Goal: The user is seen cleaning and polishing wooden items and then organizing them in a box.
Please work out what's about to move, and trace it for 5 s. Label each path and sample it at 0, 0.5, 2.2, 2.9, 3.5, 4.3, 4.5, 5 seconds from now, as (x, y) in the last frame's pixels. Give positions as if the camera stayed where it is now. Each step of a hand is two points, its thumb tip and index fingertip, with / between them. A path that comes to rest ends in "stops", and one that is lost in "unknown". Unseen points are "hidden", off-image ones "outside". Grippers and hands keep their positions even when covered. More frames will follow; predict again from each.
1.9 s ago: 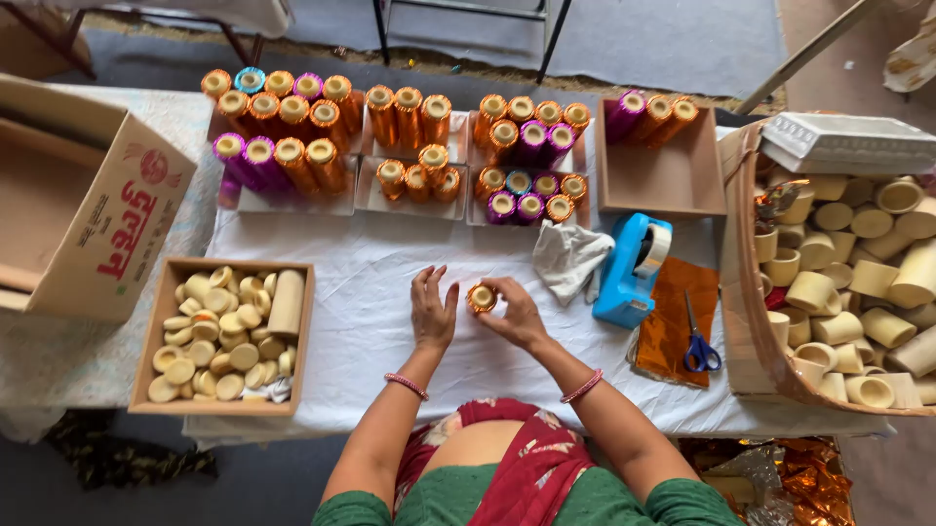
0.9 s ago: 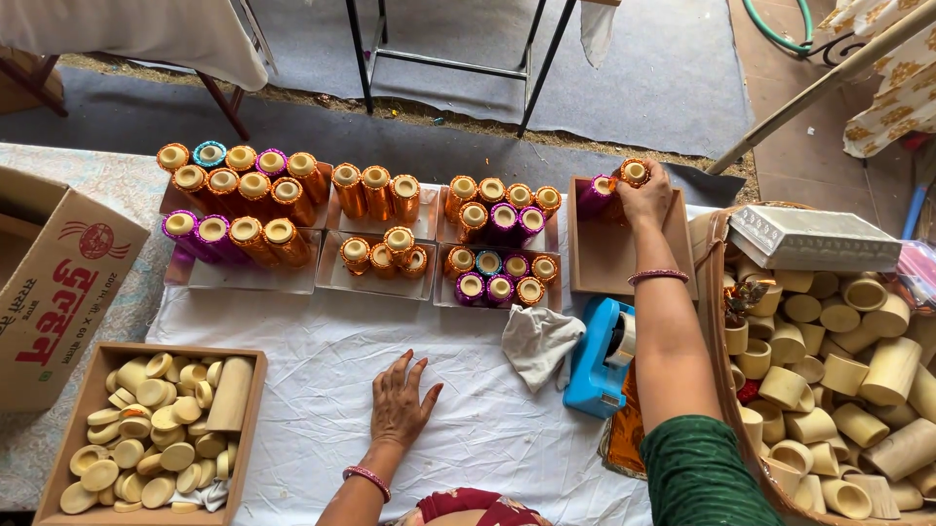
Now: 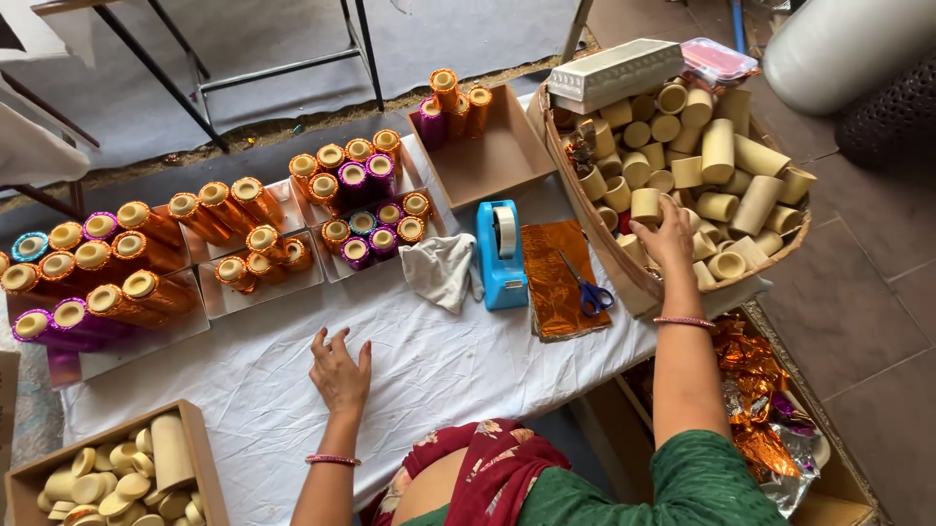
white wiping cloth: (440, 270) (440, 270) (440, 270) (440, 270) (440, 270) (392, 359) (387, 338) (359, 318)
short wooden cylinder: (645, 205) (516, 245) (412, 358) hidden hidden hidden hidden hidden
long wooden cylinder: (718, 150) (718, 150) (718, 150) (718, 150) (723, 200) (349, 349) (361, 343) (385, 328)
left hand: (368, 343)/(343, 329) (431, 324)/(428, 311) (415, 345)/(410, 343) (417, 353)/(415, 330) (382, 363)/(384, 350) (334, 336)/(343, 330) (347, 333)/(362, 322) (365, 331)/(382, 318)
right hand: (633, 228)/(663, 199) (520, 263)/(529, 241) outside (655, 207)/(675, 199) (702, 214)/(706, 204) (400, 379)/(390, 367) (395, 359)/(381, 346) (369, 365)/(361, 330)

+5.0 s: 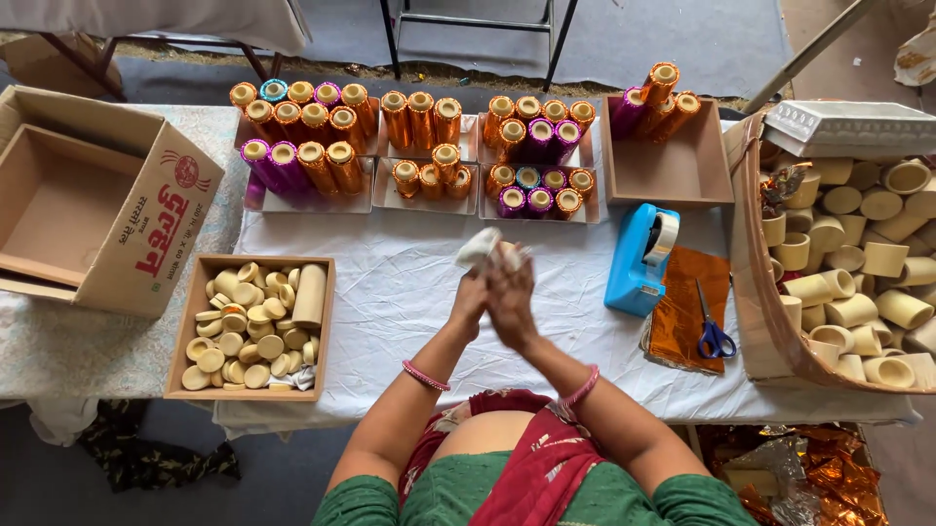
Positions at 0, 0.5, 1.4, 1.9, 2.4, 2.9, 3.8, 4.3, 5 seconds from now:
white wiping cloth: (478, 248) (518, 267) (504, 268) (503, 264) hidden hidden (509, 270) (516, 265) (480, 296)
long wooden cylinder: (505, 263) (509, 308) (506, 308) (504, 308) (493, 298) (490, 302) (496, 300) (503, 296) (504, 282)
left hand: (482, 261)/(497, 256) (524, 304)/(506, 285) (516, 309)/(513, 290) (495, 280)/(507, 273) (482, 286)/(494, 292) (478, 289)/(489, 298) (488, 289)/(498, 306) (488, 288)/(500, 299) (473, 284)/(488, 292)
right hand: (484, 288)/(487, 255) (512, 251)/(517, 262) (513, 242)/(513, 256) (510, 256)/(518, 234) (498, 277)/(495, 258) (497, 275)/(494, 257) (495, 288)/(496, 270) (516, 269)/(510, 257) (485, 310)/(475, 288)

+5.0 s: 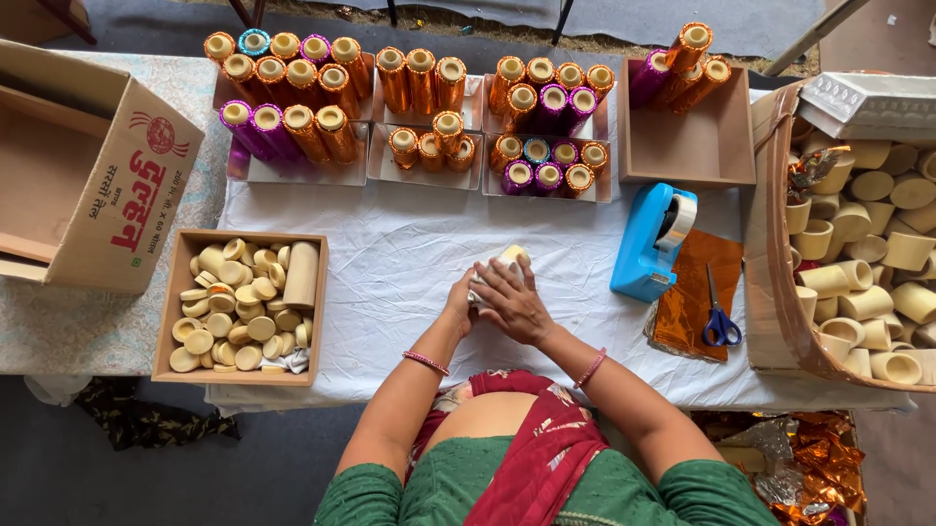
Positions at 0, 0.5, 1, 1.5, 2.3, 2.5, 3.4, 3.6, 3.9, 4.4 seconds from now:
white wiping cloth: (483, 285) (507, 256) (506, 253) (496, 266) (478, 289) (488, 264) (508, 245) (491, 279) (489, 289) (500, 266)
long wooden cylinder: (507, 266) (489, 266) (494, 284) (498, 283) (486, 269) (487, 278) (496, 285) (499, 275) (496, 277) (491, 274)
left hand: (474, 266)/(490, 273) (503, 274)/(483, 250) (505, 282)/(502, 267) (501, 290)/(491, 261) (467, 252)/(493, 255) (479, 253)/(499, 253) (483, 256)/(504, 258) (481, 253)/(505, 253) (481, 255)/(509, 263) (480, 251)/(500, 249)
right hand: (487, 298)/(477, 274) (510, 262)/(504, 248) (499, 250)/(494, 242) (505, 254)/(491, 243) (482, 303)/(472, 284) (490, 291)/(483, 267) (492, 284)/(494, 242) (482, 314)/(477, 278) (485, 327)/(475, 287) (491, 317)/(489, 262)

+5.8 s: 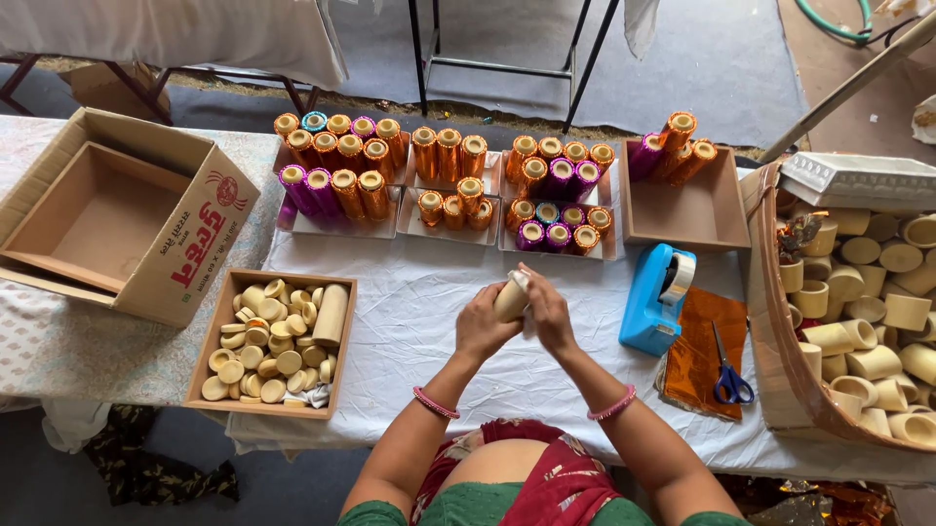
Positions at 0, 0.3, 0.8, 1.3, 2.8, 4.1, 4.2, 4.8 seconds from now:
white wiping cloth: (524, 292) (523, 302) (527, 316) (493, 301) (486, 286) (506, 270) (508, 269) (500, 273)
long wooden cylinder: (510, 300) (512, 309) (513, 308) (503, 290) (502, 295) (497, 318) (506, 319) (496, 297)
left hand: (526, 323)/(511, 288) (523, 328)/(513, 291) (525, 329)/(514, 295) (483, 275)/(498, 275) (488, 286)/(506, 283) (487, 293)/(506, 291) (501, 297)/(510, 295) (498, 312)/(488, 282)
right hand: (533, 283)/(519, 268) (532, 292)/(518, 276) (533, 294)/(519, 280) (485, 322)/(482, 292) (493, 311)/(491, 293) (491, 311)/(485, 282) (505, 284)/(501, 262) (501, 293)/(497, 279)

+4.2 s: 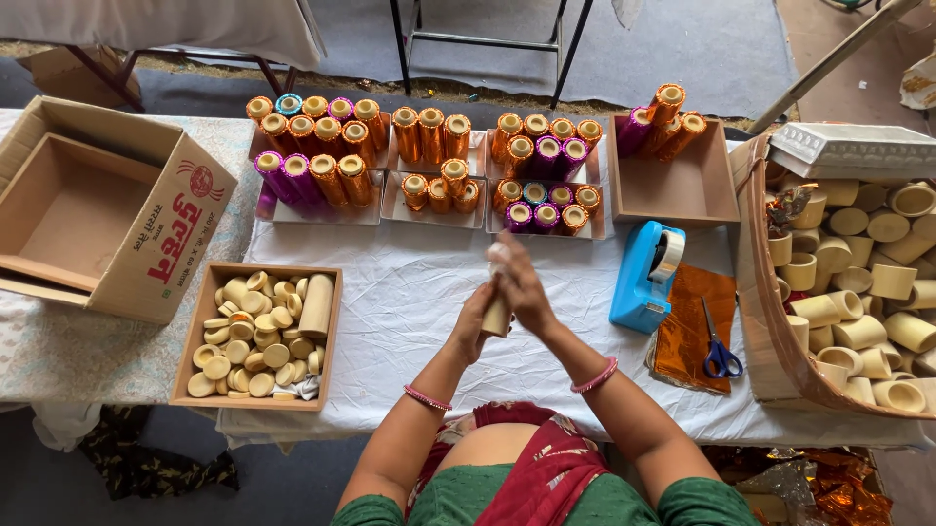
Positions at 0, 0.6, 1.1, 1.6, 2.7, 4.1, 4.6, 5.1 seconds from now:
white wiping cloth: (499, 259) (490, 264) (491, 268) (486, 269) (482, 273) (495, 284) (486, 313) (497, 295)
long wooden cylinder: (499, 308) (488, 287) (486, 288) (482, 289) (489, 307) (481, 291) (492, 294) (501, 321)
left hand: (493, 287)/(502, 284) (491, 302)/(479, 272) (491, 305)/(481, 273) (486, 300)/(478, 271) (471, 274)/(498, 273) (467, 269)/(488, 259) (472, 280)/(498, 285) (493, 290)/(512, 290)
right hand: (496, 274)/(492, 251) (492, 284)/(488, 270) (495, 284)/(490, 271) (494, 287)/(488, 273) (477, 304)/(470, 282) (498, 314)/(497, 285) (486, 336)/(482, 312) (498, 302)/(493, 283)

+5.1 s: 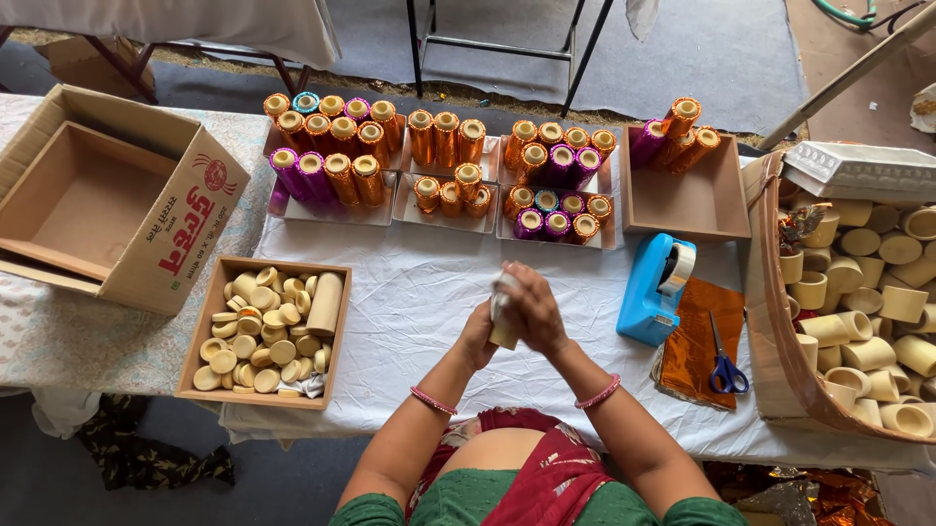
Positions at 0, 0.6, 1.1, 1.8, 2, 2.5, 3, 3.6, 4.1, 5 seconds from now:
white wiping cloth: (502, 295) (510, 277) (532, 307) (485, 285) (500, 282) (475, 301) (535, 281) (546, 278) (530, 293) (511, 289)
long wooden cylinder: (505, 321) (504, 299) (510, 290) (481, 269) (490, 285) (483, 282) (473, 288) (489, 293) (498, 302) (499, 294)
left hand: (497, 290)/(516, 291) (510, 312)/(498, 278) (519, 307)/(506, 274) (463, 264)/(480, 253) (474, 268)/(500, 266) (466, 273)/(478, 263) (457, 267)/(489, 261) (481, 275)/(504, 273) (492, 282)/(511, 280) (487, 277)/(498, 272)
right hand: (502, 302)/(498, 283) (525, 277)/(520, 270) (521, 270)/(501, 267) (474, 330)/(468, 295) (485, 320)/(482, 285) (482, 317)/(480, 286) (529, 279)/(527, 271) (538, 275)/(544, 275) (520, 285)/(524, 284) (515, 308)/(511, 285)

